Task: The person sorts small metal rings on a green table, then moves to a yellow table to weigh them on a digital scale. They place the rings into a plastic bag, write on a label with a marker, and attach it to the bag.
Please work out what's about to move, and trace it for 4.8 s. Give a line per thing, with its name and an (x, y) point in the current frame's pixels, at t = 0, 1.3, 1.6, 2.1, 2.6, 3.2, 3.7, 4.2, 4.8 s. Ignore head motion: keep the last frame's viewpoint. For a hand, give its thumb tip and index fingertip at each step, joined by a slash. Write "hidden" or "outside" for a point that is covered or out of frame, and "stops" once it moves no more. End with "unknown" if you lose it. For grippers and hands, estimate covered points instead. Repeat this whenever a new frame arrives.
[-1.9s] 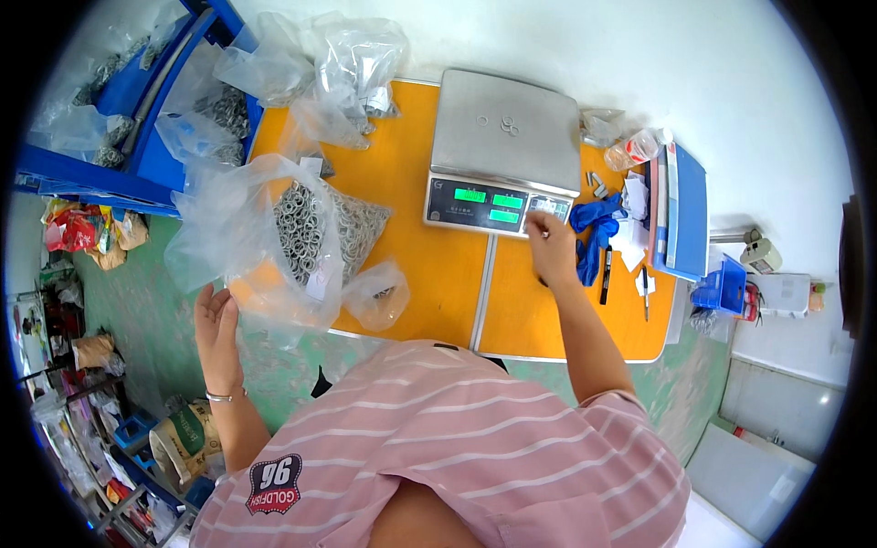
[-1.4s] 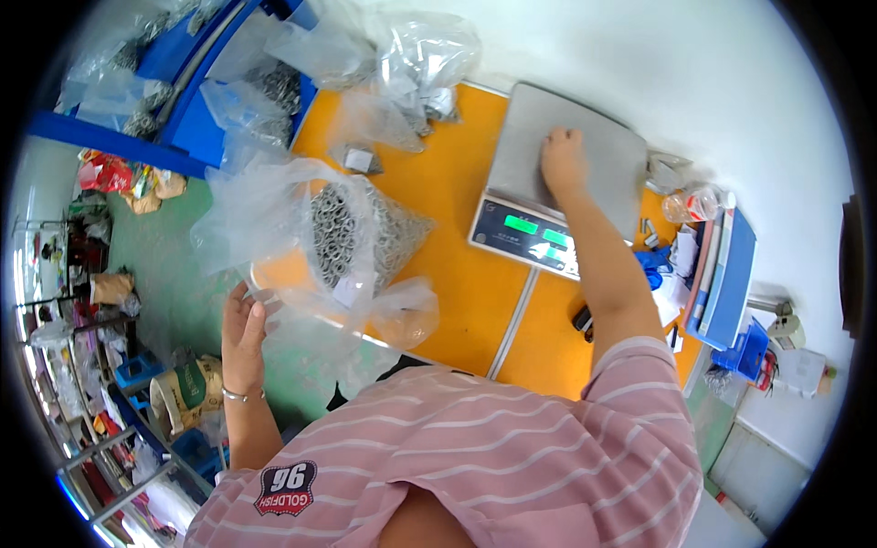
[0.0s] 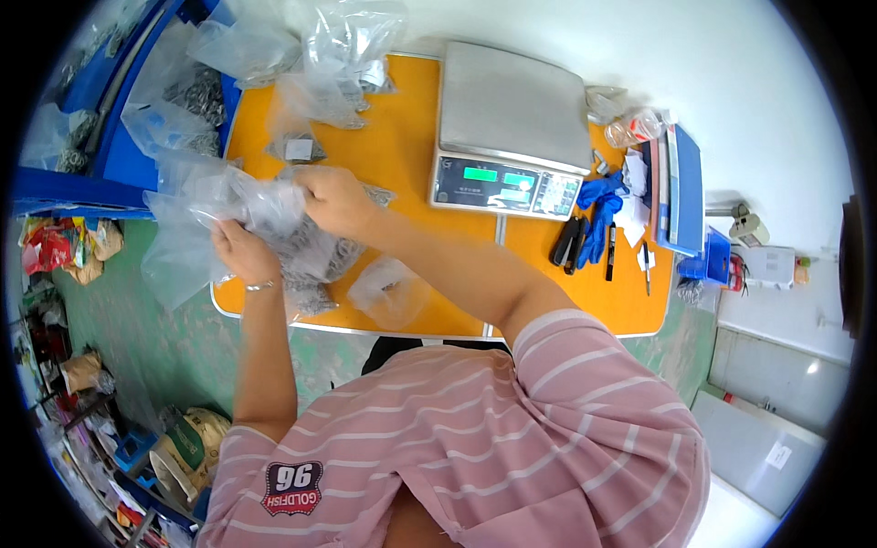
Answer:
large clear bag of metal rings: (290, 236) (547, 87) (540, 87) stops
small clear bag of dark metal parts: (388, 292) (388, 292) (388, 292) (388, 292) (388, 292) (388, 292) (399, 252) (393, 237) (393, 237)
left hand: (223, 218)/(235, 215) outside outside/(486, 3) (286, 229)/(281, 220) (305, 265)/(302, 257) (349, 291)/(338, 274) (360, 248)/(358, 244) (364, 178)/(357, 157) (573, 34)/(565, 32)
right hand: (293, 198)/(296, 191) (635, 21)/(615, 44) (628, 72)/(634, 65) (559, 326)/(582, 321) (535, 313)/(571, 319) (533, 313)/(572, 321) (535, 315)/(570, 321) (531, 314)/(568, 319) (527, 313)/(566, 319)

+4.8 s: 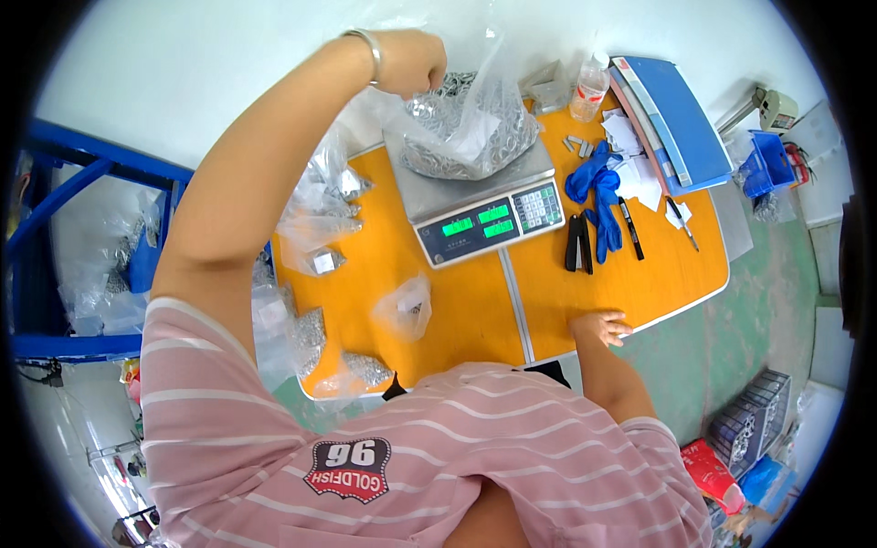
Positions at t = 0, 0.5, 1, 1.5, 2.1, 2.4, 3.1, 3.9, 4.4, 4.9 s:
paper slip with red number: (473, 134) (461, 112) (447, 87) (528, 318) (574, 314) (542, 297) stops
white paper label: hidden hidden hidden hidden hidden hidden hidden (651, 256) (604, 293) (604, 293)
thin black pen: (682, 223) (682, 223) (682, 223) (682, 223) (682, 223) (678, 214) (652, 219) (660, 271) (634, 307) (659, 325)
left hand: (421, 81)/(421, 79) (478, 146)/(473, 129) (460, 55)/(451, 73) (493, 288)/(489, 264) (555, 307)/(553, 306) (540, 301)/(533, 299) (569, 339)/(576, 316) (572, 338)/(580, 314) (550, 336)/(555, 312) (593, 331)/(595, 303)
right hand: (582, 322)/(625, 314) (595, 329)/(624, 316) (587, 326)/(626, 314) (589, 320)/(624, 310) (651, 296)/(656, 279) (684, 226)/(686, 211) (653, 216)/(655, 210) (662, 271)/(662, 263) (624, 306)/(620, 312) (641, 307)/(640, 307)

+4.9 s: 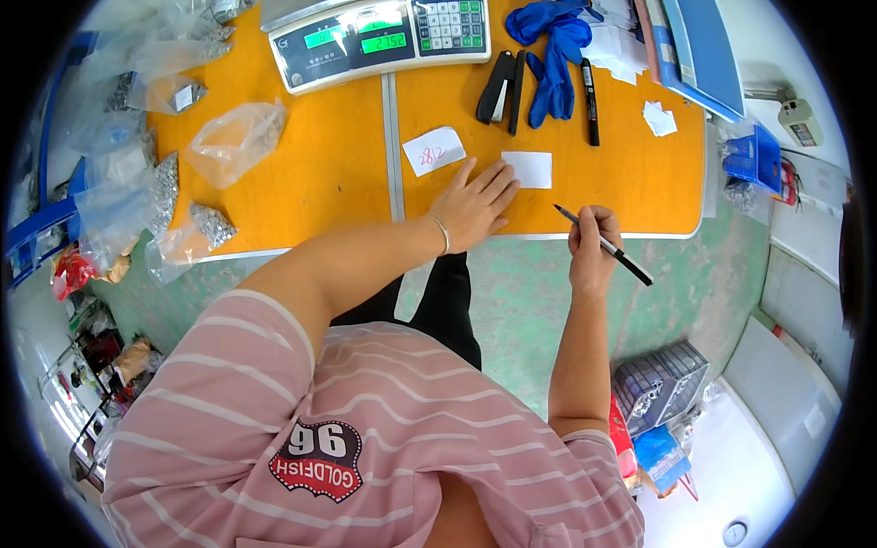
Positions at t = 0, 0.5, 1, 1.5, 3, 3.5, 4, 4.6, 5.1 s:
thin black pen: (603, 244) (555, 211) (557, 209) (555, 209) (558, 208) stops
right hand: (580, 209)/(578, 209) (535, 177)/(534, 173) (526, 177)/(536, 189) (524, 179)/(534, 193) (527, 177)/(537, 191) stops

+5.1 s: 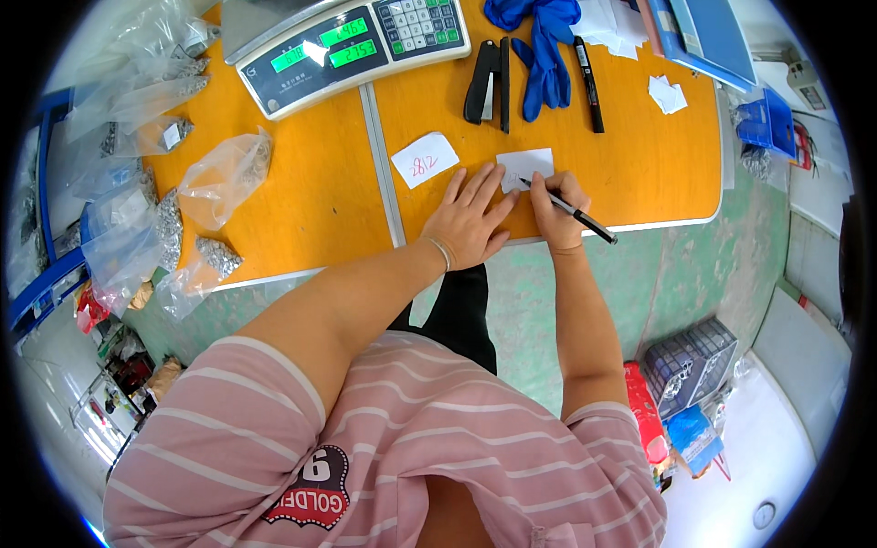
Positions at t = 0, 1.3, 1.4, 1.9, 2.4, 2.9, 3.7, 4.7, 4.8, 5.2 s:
white paper label: (525, 167) (525, 165) (525, 164) (535, 167) (382, 220) (280, 224) outside stops
thin black pen: (569, 210) (322, 167) (307, 164) (298, 185) (293, 194) stops
left hand: (506, 233)/(514, 194) (337, 201)/(333, 184) (323, 201)/(319, 183) (292, 220)/(275, 201) (308, 228)/(322, 226) (199, 262)/(200, 258) (239, 303)/(242, 296) (196, 268)/(211, 283) (190, 290)/(203, 303) (200, 311)/(213, 305)
right hand: (533, 176)/(546, 190) (533, 187)/(537, 155) (536, 180)/(540, 150) (541, 172)/(549, 157) (367, 219)/(377, 213) (240, 259)/(233, 251) (455, 118)/(467, 107) (294, 256)/(292, 244) (294, 254)/(293, 246) (292, 274)/(294, 266)

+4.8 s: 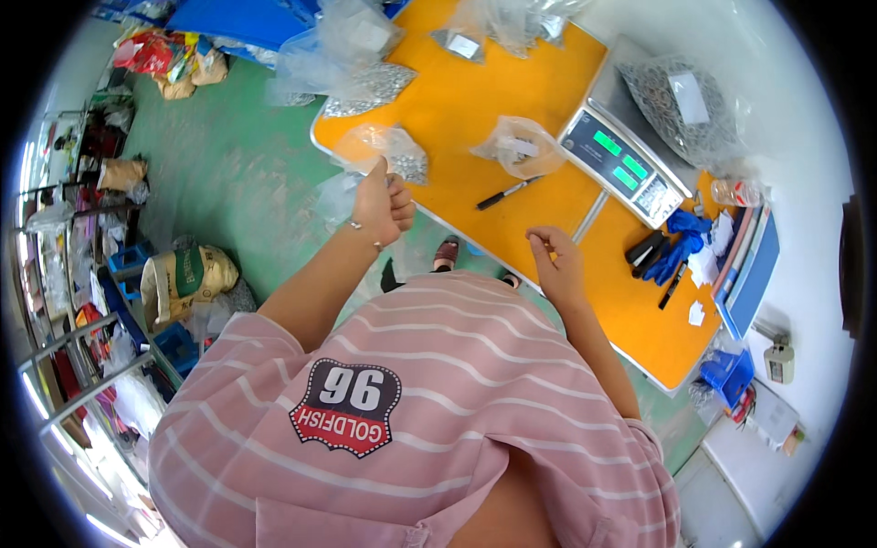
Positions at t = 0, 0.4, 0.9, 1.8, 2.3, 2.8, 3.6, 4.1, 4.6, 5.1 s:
small clear bag of dark metal parts: (521, 147) (521, 147) (521, 147) (521, 147) (609, 176) (621, 285) (626, 293) stops
small clear bag of silver parts: (388, 152) (388, 152) (426, 159) (557, 249) (563, 250) (563, 250) (596, 249) (669, 263) (676, 276) (666, 273)
black stapler: (645, 252) (645, 252) (645, 252) (645, 252) (645, 252) (645, 252) (674, 302) (680, 315) stops
left hand: (386, 159)/(396, 183) (344, 175)/(351, 182) (412, 145)/(410, 159) (518, 161)/(504, 186) (594, 190)/(585, 209) (534, 250)/(513, 224) (602, 240)/(588, 252) (675, 268)/(660, 279) (678, 250)/(676, 263) (645, 194)/(665, 211)
right hand: (534, 240)/(531, 234) (509, 245)/(508, 241) (532, 249)/(531, 242) (564, 278)/(575, 253) (610, 261)/(640, 226) (613, 306)/(618, 292) (662, 314)/(660, 317) (677, 328)/(684, 324) (669, 282)/(692, 249) (603, 228)/(625, 169)

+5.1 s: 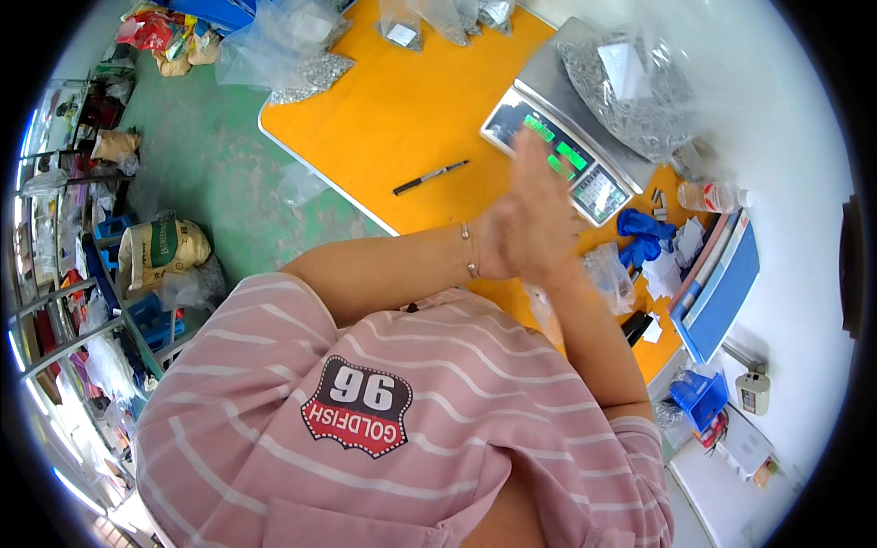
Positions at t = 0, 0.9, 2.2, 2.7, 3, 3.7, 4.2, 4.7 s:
thin black pen: (430, 177) (440, 175) hidden (663, 344) stops
left hand: (554, 178)/(591, 201) (366, 142)/(368, 144) unknown
right hand: (489, 212)/(518, 145) (470, 197)/(467, 187) (724, 470)/(769, 427) (733, 369)/(751, 337) (727, 369)/(739, 345) (727, 431)/(734, 420) outside/(719, 542) unknown

